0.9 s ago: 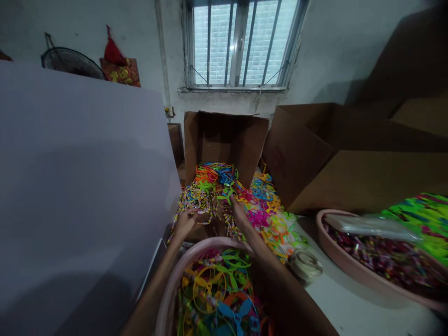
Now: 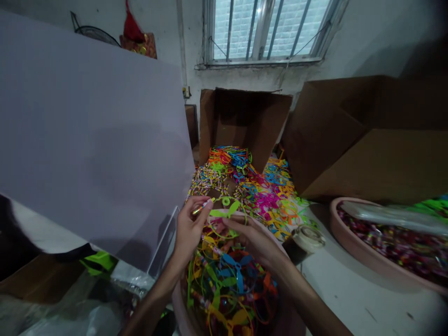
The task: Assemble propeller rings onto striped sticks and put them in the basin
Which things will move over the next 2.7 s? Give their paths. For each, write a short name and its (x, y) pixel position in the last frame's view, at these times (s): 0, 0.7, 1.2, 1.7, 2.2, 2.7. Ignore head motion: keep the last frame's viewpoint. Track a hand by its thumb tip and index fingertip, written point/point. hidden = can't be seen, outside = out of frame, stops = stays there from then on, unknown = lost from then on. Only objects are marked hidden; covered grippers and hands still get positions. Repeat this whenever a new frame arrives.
lime green propeller ring: (235, 205) (246, 214) (254, 218) (257, 221) (259, 224) (256, 225)
striped stick: (201, 207) (221, 239) (223, 241) (225, 238) (225, 240) (234, 240)
left hand: (212, 203)/(211, 201) (231, 236)/(229, 233) (233, 238)/(233, 242) (235, 236)/(234, 240) (235, 237)/(235, 239) (238, 240)/(240, 239)

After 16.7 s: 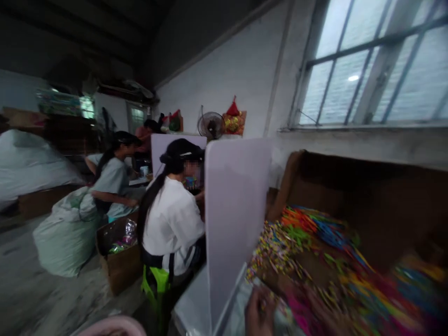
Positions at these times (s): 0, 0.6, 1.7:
striped stick: hidden (326, 332) outside
left hand: (278, 287)/(273, 274) outside/(333, 323) outside

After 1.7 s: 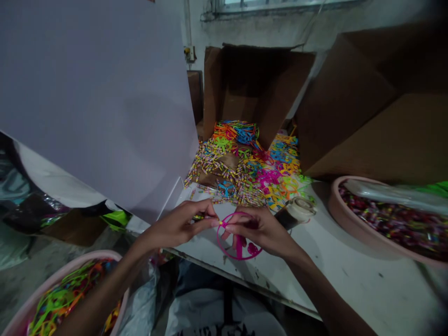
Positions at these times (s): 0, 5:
stack of clear plastic bags: (399, 197) (379, 279)
left hand: (220, 222)/(214, 225) (235, 209)/(235, 203)
right hand: (224, 227)/(227, 234) (331, 266)/(355, 255)

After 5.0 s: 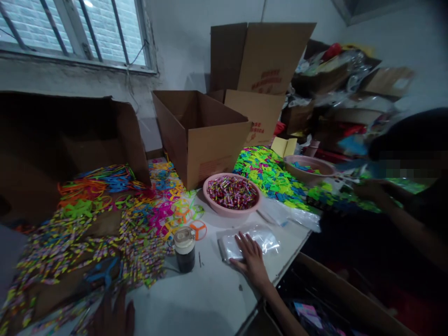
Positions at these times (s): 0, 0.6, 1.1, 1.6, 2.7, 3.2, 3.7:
orange propeller ring: (197, 231) (197, 231) (201, 231) (208, 244) outside outside outside
left hand: (128, 302)/(128, 288) (126, 299)/(125, 286) (128, 303)/(128, 297) (134, 298)/(138, 291) outside outside outside
right hand: (232, 259)/(235, 237) (233, 258)/(236, 239) (191, 235)/(191, 227) (216, 239)/(212, 241) outside outside outside

